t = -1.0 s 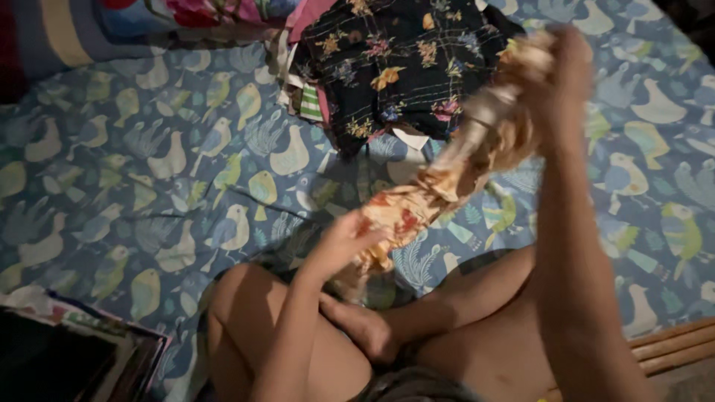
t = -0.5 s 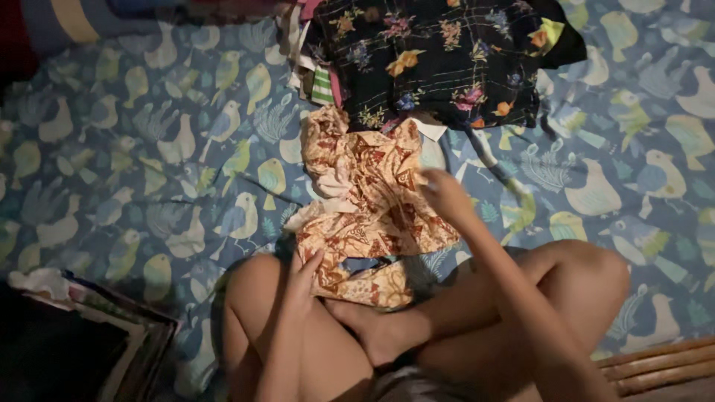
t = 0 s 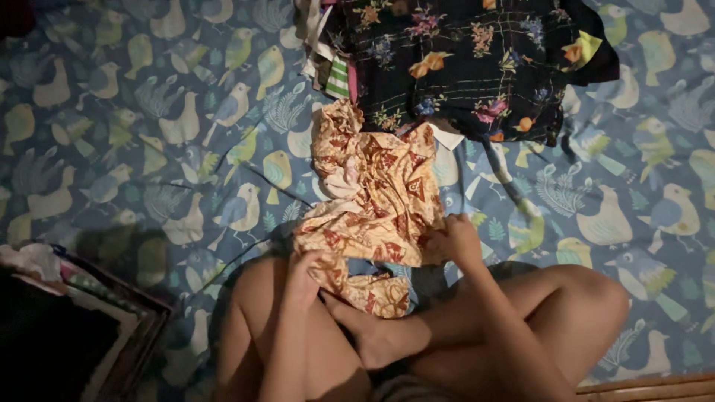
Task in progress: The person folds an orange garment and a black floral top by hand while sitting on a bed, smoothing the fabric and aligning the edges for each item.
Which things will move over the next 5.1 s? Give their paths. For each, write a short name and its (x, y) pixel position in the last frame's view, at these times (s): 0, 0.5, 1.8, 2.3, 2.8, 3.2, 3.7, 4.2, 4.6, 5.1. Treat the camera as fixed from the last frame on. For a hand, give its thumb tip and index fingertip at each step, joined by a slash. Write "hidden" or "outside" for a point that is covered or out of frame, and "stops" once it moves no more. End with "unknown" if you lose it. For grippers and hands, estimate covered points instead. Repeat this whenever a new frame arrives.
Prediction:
orange patterned garment: (374, 207) (388, 212) (398, 213) (411, 223) (416, 221) (405, 228) (406, 226) (413, 223) (414, 224) (413, 206)
left hand: (319, 250)/(320, 233) (336, 269)/(331, 251) (274, 258)/(275, 248) (312, 266)/(309, 253) (301, 250)/(313, 235) (274, 226)/(263, 206) (281, 231)/(290, 221) (293, 231)/(310, 223) (306, 217)/(313, 215) (288, 208)/(294, 207)
right hand: (434, 230)/(448, 225) (477, 237)/(497, 233) (536, 216)/(529, 218) (540, 221)/(531, 214) (589, 234)/(576, 221) (567, 214)/(550, 208) (574, 216)/(564, 215) (593, 213)/(585, 210) (593, 202)/(588, 199) (580, 195)/(574, 193)

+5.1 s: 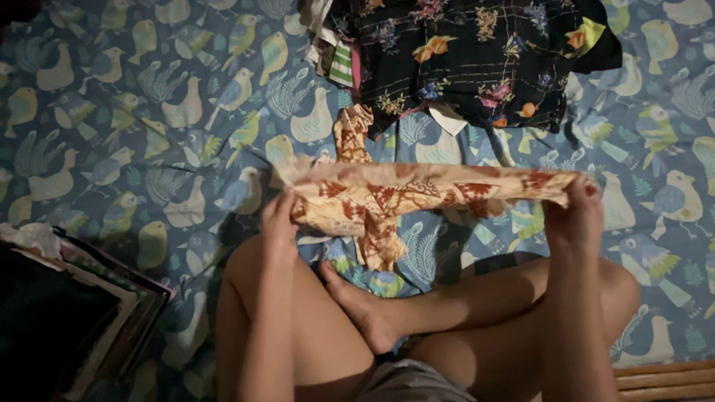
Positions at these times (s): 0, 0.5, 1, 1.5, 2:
left hand: (289, 193)/(295, 192) (307, 219)/(302, 213) (334, 220)/(324, 226) (344, 225)/(331, 228) (314, 246)/(313, 249)
right hand: (581, 179)/(574, 176) (547, 195)/(545, 196) (542, 195)/(539, 195) (540, 194)/(535, 196) (545, 199)/(542, 200)

